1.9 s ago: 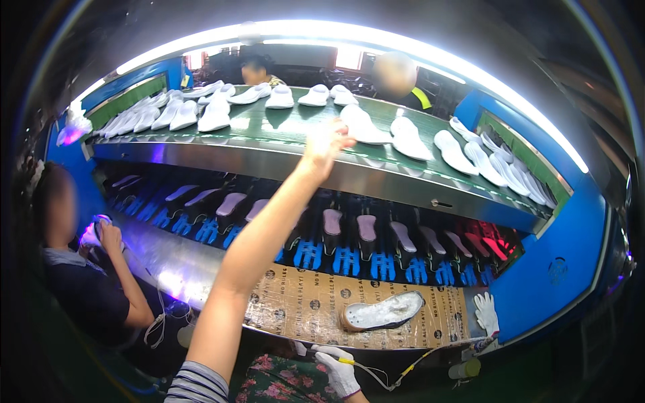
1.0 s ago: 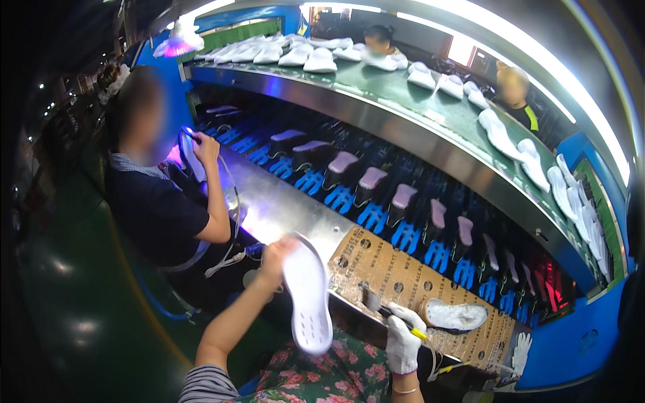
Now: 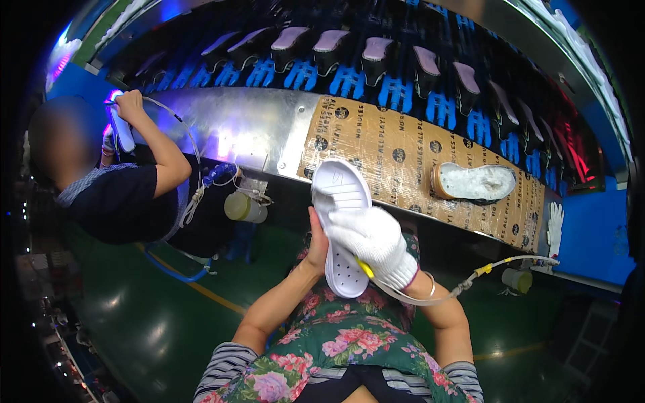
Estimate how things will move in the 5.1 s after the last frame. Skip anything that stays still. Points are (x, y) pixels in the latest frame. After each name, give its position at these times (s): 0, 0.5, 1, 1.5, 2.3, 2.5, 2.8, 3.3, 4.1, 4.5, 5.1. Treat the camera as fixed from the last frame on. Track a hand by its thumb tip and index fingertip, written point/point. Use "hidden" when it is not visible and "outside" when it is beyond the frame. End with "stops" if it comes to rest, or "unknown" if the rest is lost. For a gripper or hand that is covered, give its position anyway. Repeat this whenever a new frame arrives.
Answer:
white shoe sole: (341, 228) (327, 219) (311, 190) (313, 171) (355, 196) (356, 178) (306, 154) (338, 215) (343, 207) (333, 181) (327, 174)
glue brush with yellow band and hose: (348, 247) (365, 219) (346, 260) (344, 253) (351, 253) (364, 232) (386, 207) (377, 212) (355, 240) (354, 240) (352, 265)
left hand: (305, 206)/(351, 197) (286, 198)/(332, 184) (265, 178)/(338, 179) (258, 157)/(326, 141) (342, 157)/(372, 175) (335, 139)/(374, 154) (285, 143)/(311, 128) (300, 221)/(351, 210) (310, 213)/(351, 199) (292, 195)/(346, 174) (284, 179)/(349, 164)
right hand: (344, 237)/(335, 226) (349, 235)/(344, 221) (337, 256)/(329, 248) (336, 255)/(330, 248) (340, 254)/(333, 248) (356, 236)/(354, 225) (382, 210)/(380, 197) (365, 219)/(366, 203) (352, 238)/(346, 226) (348, 242)/(345, 231) (343, 266)/(338, 257)

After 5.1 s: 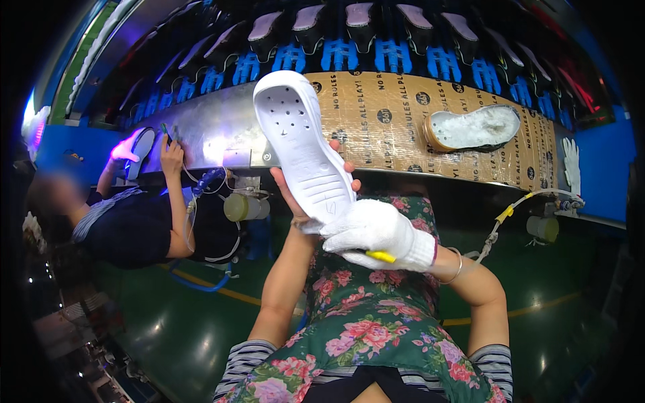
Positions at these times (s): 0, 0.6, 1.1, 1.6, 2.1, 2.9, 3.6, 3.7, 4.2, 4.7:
white shoe sole: (304, 153) (340, 140) (346, 139) (342, 141) (350, 153) hidden hidden hidden hidden hidden
white shoe sole: hidden hidden hidden hidden hidden hidden outside (118, 22) (344, 236) (334, 211)
glue brush with yellow band and hose: (351, 244) (352, 245) (355, 243) (368, 232) (388, 181) (420, 184) (409, 178) (417, 172) (358, 192) (355, 190)
left hand: (265, 169)/(330, 137) (273, 147)/(356, 140) (272, 144)/(360, 139) (288, 137)/(358, 130) (308, 144)/(358, 140) unknown
right hand: (342, 247)/(332, 239) (347, 248)/(333, 242) (345, 248)/(340, 241) (357, 239)/(354, 229) (377, 185)/(371, 178) (415, 185)/(411, 176) (403, 179)/(400, 171) (414, 172)/(410, 162) (350, 203)/(344, 189) (346, 193)/(334, 178)

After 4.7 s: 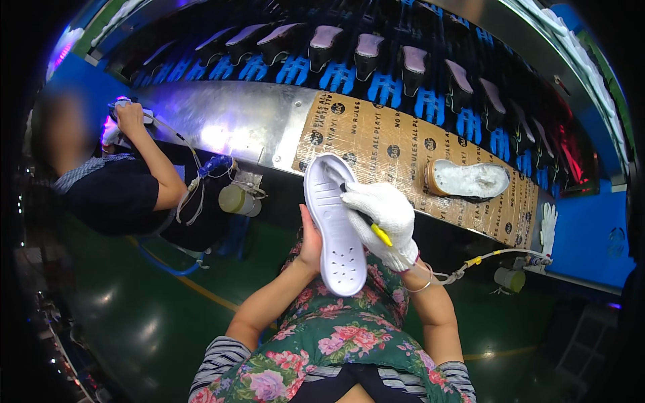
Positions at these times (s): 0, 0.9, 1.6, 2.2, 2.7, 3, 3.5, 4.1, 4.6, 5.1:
white shoe sole: (336, 225) (320, 206) (311, 176) (341, 175) (353, 188) (313, 130) (323, 209) (356, 215) (334, 199) (332, 172)
glue brush with yellow band and hose: (361, 211) (338, 246) (340, 253) (333, 264) (339, 245) (383, 204) (375, 207) (360, 230) (367, 216) (345, 246)
left hand: (296, 203)/(345, 194) (271, 190)/(331, 185) (254, 167)/(323, 162) (291, 142)/(358, 166) (350, 152)/(366, 167) (307, 120)/(333, 112) (295, 215)/(338, 195) (319, 217)/(358, 206) (292, 203)/(337, 183) (286, 185)/(339, 164)
right hand: (352, 211)/(347, 196) (334, 248)/(326, 238) (330, 257)/(325, 248) (326, 270)/(318, 265) (336, 251)/(331, 245) (380, 207)/(379, 195) (366, 213)/(366, 198) (358, 226)/(349, 209) (355, 224)/(353, 209) (335, 242)/(332, 232)

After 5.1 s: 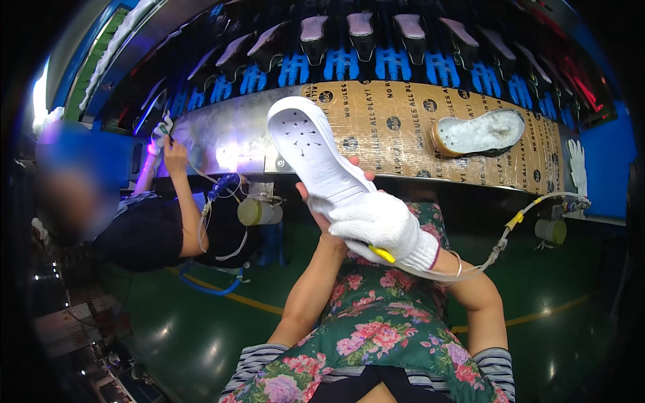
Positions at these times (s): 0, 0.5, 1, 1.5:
white shoe sole: (321, 163) (325, 155) (343, 150) (370, 150)
glue brush with yellow band and hose: (357, 236) (371, 222) (384, 231) (378, 232)
left hand: (291, 187)/(337, 152) (287, 174)/(343, 141) (291, 165)/(360, 142) (294, 158)/(380, 149)
right hand: (347, 234)/(339, 224) (366, 236)/(355, 230) (371, 241)/(367, 233) (368, 241)/(357, 233)

